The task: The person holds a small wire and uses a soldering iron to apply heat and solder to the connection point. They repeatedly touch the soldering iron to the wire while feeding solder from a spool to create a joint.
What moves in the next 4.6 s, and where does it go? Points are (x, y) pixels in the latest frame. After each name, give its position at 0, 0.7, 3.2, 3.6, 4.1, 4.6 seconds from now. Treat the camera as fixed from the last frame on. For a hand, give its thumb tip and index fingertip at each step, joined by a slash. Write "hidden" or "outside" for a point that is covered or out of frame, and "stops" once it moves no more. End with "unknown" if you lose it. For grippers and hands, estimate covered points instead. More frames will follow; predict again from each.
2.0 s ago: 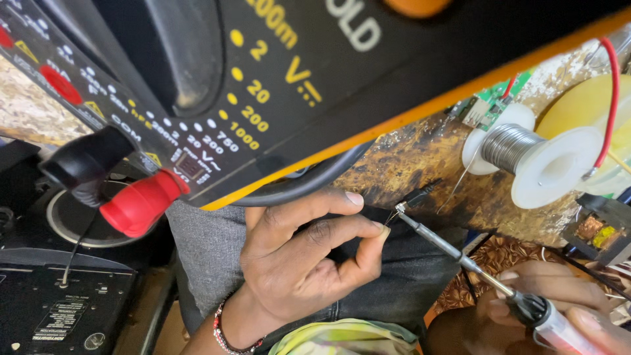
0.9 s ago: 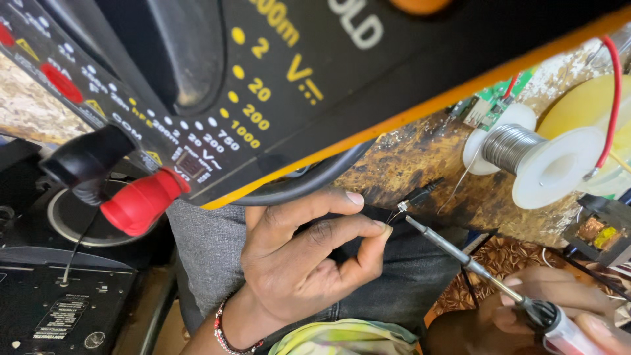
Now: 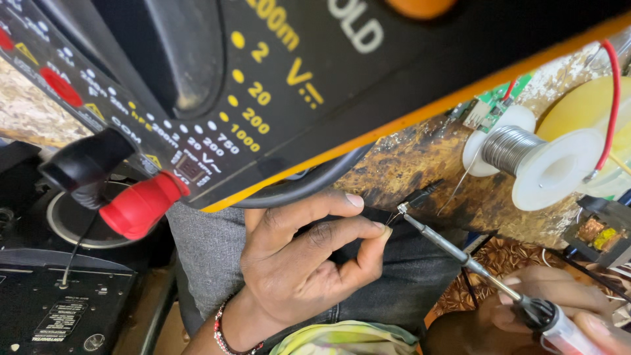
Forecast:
thin wire: (389, 221) (396, 222) (392, 288) (406, 272) (401, 267) (367, 240)
left hand: (377, 219)/(377, 230) (381, 220)/(381, 232) (406, 254)/(427, 246) (371, 255)/(419, 243) (392, 250)/(399, 238) (375, 246)/(338, 228)

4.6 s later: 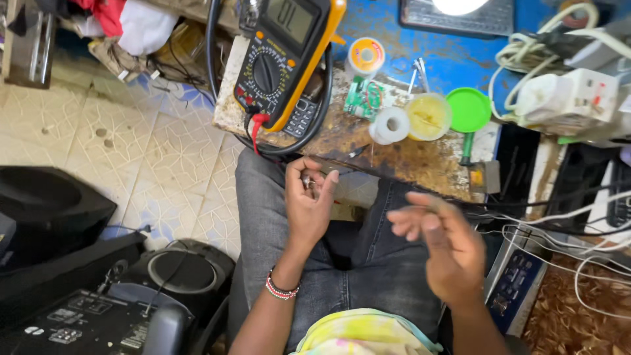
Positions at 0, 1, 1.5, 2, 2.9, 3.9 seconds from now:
thin wire: (330, 173) (346, 163) (347, 162) (347, 162) (348, 164) (345, 169)
small metal blade: hidden hidden (343, 152) (344, 153) (342, 150) (406, 145)
left hand: (333, 174)/(318, 168) (341, 161)/(319, 164) (343, 161)/(321, 164) (343, 162)/(324, 162) (342, 164)/(323, 162) (343, 171)/(339, 178)
right hand: (433, 220)/(415, 196) (374, 175)/(364, 166) (357, 173)/(358, 164) (359, 172)/(359, 165) (354, 167)/(352, 160) (419, 157)/(421, 149)

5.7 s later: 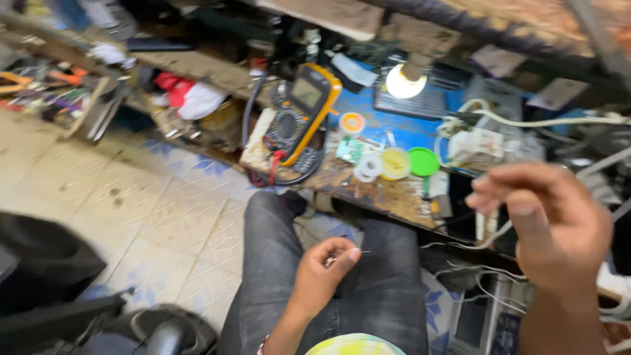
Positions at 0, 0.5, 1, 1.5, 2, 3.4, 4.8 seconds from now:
soldering iron: (592, 28) (592, 28) (490, 140) (425, 213) (424, 213) (398, 221) (398, 222)
thin wire: (361, 252) (342, 234) (343, 203) hidden hidden (347, 211) (346, 211)
white spool of solder: (368, 167) (368, 167) (368, 167) (366, 167) (367, 172) (368, 181) (368, 181)
left hand: (357, 252)/(354, 255) (335, 239)/(336, 244) (342, 202)/(340, 202) (369, 178)/(369, 162) (368, 173)/(366, 170) (343, 212)/(338, 214) (343, 212)/(339, 214)

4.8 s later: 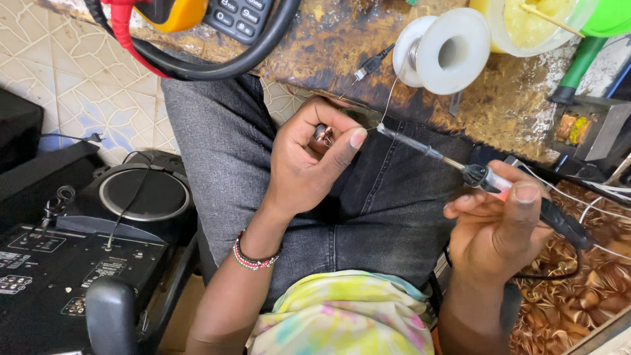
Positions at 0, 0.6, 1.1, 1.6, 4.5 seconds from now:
soldering iron: (485, 179) (485, 179) (485, 179) (491, 181) (589, 205)
thin wire: (369, 129) (370, 130) (371, 130) (370, 130) (328, 89)
left hand: (361, 133)/(351, 135) (361, 134)/(351, 135) (362, 134)/(352, 136) (361, 134)/(351, 135) (318, 93)/(318, 98)
right hand: (525, 190)/(496, 187) (485, 200)/(497, 186) (529, 187)/(496, 175) (533, 189)/(503, 171) (575, 212)/(592, 220)

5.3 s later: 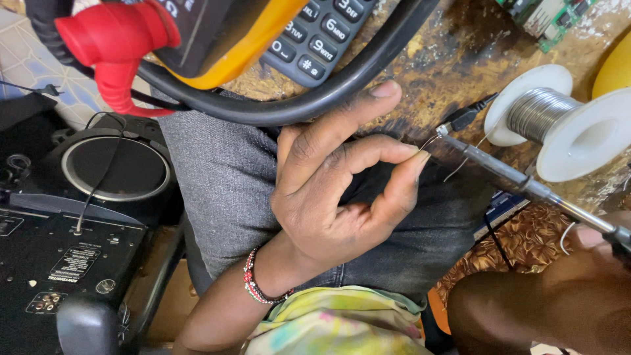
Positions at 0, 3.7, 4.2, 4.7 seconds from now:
soldering iron: (619, 240) (588, 248) outside outside
thin wire: (427, 144) (440, 156) (445, 196) (464, 169)
left hand: (414, 148)/(407, 151) (422, 166)/(416, 158) (468, 218)/(432, 166) (476, 181)/(420, 214)
right hand: outside/(620, 245) outside outside outside

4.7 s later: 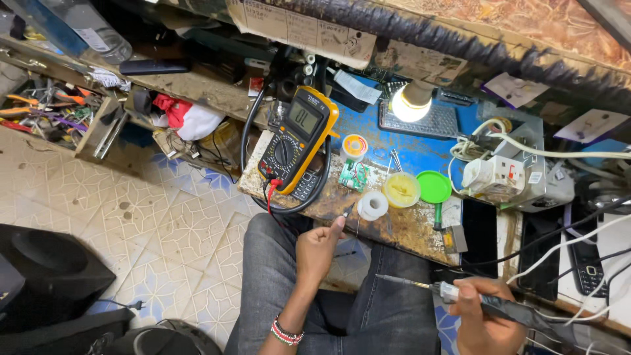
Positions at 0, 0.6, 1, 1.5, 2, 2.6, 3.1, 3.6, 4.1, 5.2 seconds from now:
soldering iron: (449, 292) (437, 283) (432, 268) (406, 244) (402, 236) (399, 233) (399, 242) (403, 251) (408, 256) (476, 286)
thin wire: (340, 219) (338, 221) (337, 221) (338, 224) (340, 224) (340, 223) (331, 222) (324, 219) hidden hidden
small black USB connector: (348, 210) (348, 210) (348, 210) (348, 210) (348, 210) (348, 210) (348, 210) (348, 210) (348, 210) (356, 241)
left hand: (342, 219)/(340, 244) (337, 220)/(342, 235) (334, 223)/(336, 237) (335, 225)/(339, 233) (338, 226)/(340, 233) (337, 226)/(339, 234) (328, 224)/(328, 230) (318, 216)/(324, 224) (323, 211)/(322, 216) (356, 245)/(354, 235)
right hand: (466, 281)/(460, 283) (454, 278)/(455, 282) (449, 262)/(451, 264) (417, 246)/(428, 243) (411, 233)/(422, 236) (406, 227)/(419, 232) (405, 234)/(418, 241) (413, 244)/(423, 247) (419, 251)/(428, 252) (471, 319)/(459, 304)

